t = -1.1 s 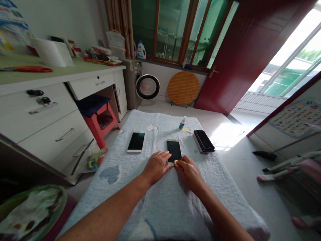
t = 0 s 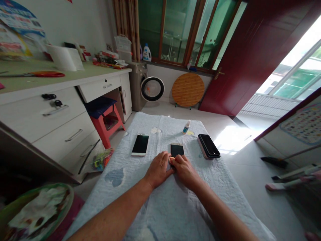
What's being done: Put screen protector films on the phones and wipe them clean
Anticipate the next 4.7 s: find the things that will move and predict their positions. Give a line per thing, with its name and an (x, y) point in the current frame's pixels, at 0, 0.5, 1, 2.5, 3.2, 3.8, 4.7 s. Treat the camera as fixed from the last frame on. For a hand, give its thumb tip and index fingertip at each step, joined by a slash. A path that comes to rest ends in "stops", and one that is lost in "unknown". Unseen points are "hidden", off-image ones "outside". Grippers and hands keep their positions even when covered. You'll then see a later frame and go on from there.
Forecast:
small orange cleaning cloth: (172, 159) (180, 148) (171, 146) (172, 169) (175, 170) (185, 168) (190, 166)
left hand: (174, 168)/(173, 157) (173, 169)/(175, 162) (178, 169)/(176, 163) (170, 166)/(176, 161) (172, 168)/(177, 162) (170, 168)/(177, 162) (177, 176)/(176, 162)
right hand: (172, 167)/(169, 163) (181, 151)/(177, 151) (172, 150)/(170, 151) (172, 171)/(170, 173) (177, 169)/(175, 172) (189, 170)/(185, 171) (186, 160)/(187, 162)

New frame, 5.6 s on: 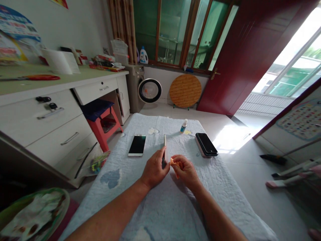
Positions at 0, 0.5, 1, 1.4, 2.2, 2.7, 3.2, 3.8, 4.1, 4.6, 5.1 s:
white and gold smartphone: (165, 151) (167, 153) (168, 156) stops
small orange cleaning cloth: (174, 165) (174, 163) (174, 162) (173, 162) (168, 167) (171, 156) (169, 142) (165, 142) (169, 142) (167, 142) (165, 142)
left hand: (167, 162)/(167, 147) (166, 165)/(164, 145) (169, 172)/(166, 153) (167, 172)/(164, 160) (168, 168)/(165, 158) (167, 171)/(165, 158) stops
right hand: (172, 164)/(172, 165) (174, 163)/(173, 164) (175, 162)/(173, 164) (173, 164)/(172, 164) (170, 169)/(165, 169) (171, 156)/(169, 159) (169, 142)/(168, 146) (166, 142)/(165, 145) (170, 142)/(170, 145) (162, 142)/(161, 145) (168, 141)/(167, 144)

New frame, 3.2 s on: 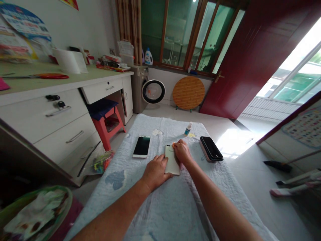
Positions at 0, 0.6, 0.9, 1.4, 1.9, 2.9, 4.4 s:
small orange cleaning cloth: (174, 145) (169, 144) (174, 144) (172, 144) (170, 144) (170, 156) (174, 146)
right hand: (174, 145)/(173, 149) (171, 144)/(169, 148) (175, 144)/(174, 147) (166, 144)/(165, 147) (172, 143)/(171, 147) (171, 156)/(169, 159) (175, 147)/(173, 148)

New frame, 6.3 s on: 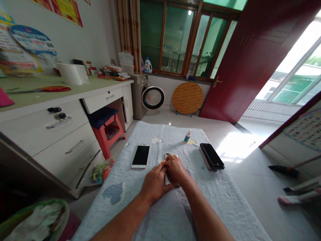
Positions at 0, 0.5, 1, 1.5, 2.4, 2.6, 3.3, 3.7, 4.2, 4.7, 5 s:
small orange cleaning cloth: (164, 163) (164, 163) (164, 158) (165, 155) (173, 154) (168, 153) (178, 154) (173, 159) (166, 158) (166, 165) (166, 159)
left hand: (174, 186)/(170, 168) (177, 187)/(171, 170) (178, 186)/(172, 175) (177, 186)/(171, 176) (178, 186)/(171, 177) (177, 186)/(171, 177) (175, 186)/(171, 176) (177, 186)/(171, 177) (177, 186)/(171, 175) (175, 186)/(173, 176) (176, 186)/(174, 177)
right hand: (164, 166)/(160, 166) (165, 165)/(162, 167) (164, 159)/(163, 160) (165, 157)/(164, 158) (175, 155)/(173, 157) (168, 155)/(168, 157) (179, 154)/(177, 159) (175, 157)/(173, 161) (168, 159)/(165, 160) (168, 164)/(164, 166) (168, 157)/(165, 160)

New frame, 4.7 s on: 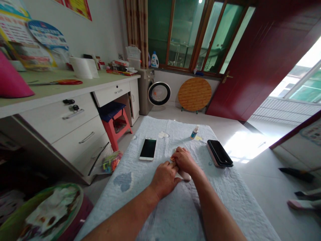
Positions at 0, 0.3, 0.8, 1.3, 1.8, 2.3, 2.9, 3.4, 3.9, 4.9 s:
small orange cleaning cloth: (173, 159) (173, 153) (183, 148) (180, 152) (176, 154) (183, 147) (183, 153) (178, 160) (179, 147) (186, 155)
right hand: (174, 158)/(171, 160) (174, 152)/(172, 154) (184, 148)/(184, 152) (180, 151)/(178, 155) (176, 158)/(175, 158) (183, 149)/(182, 152) (183, 153)/(181, 158) (179, 162)/(179, 166) (180, 147)/(179, 151) (187, 155)/(186, 159)

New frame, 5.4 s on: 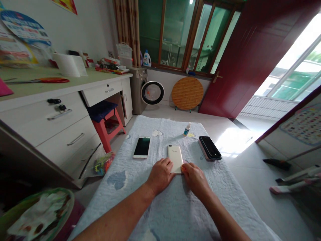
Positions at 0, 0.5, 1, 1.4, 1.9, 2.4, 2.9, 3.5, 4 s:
small orange cleaning cloth: (183, 169) (180, 150) (169, 144) (169, 146) (169, 148) (169, 150) (177, 145) (179, 159) (180, 176)
left hand: (175, 174)/(174, 169) (176, 174)/(174, 166) (175, 174)/(174, 164) (176, 172)/(171, 161) (171, 173)/(171, 157) (177, 174)/(174, 161) (173, 174)/(174, 163) (173, 173)/(173, 157) (179, 180)/(175, 163)
right hand: (184, 168)/(182, 172) (180, 150)/(179, 152) (169, 144)/(168, 147) (167, 155)/(166, 158) (169, 171)/(167, 174) (170, 152)/(168, 154) (177, 145)/(176, 149) (169, 171)/(166, 171) (182, 174)/(179, 178)

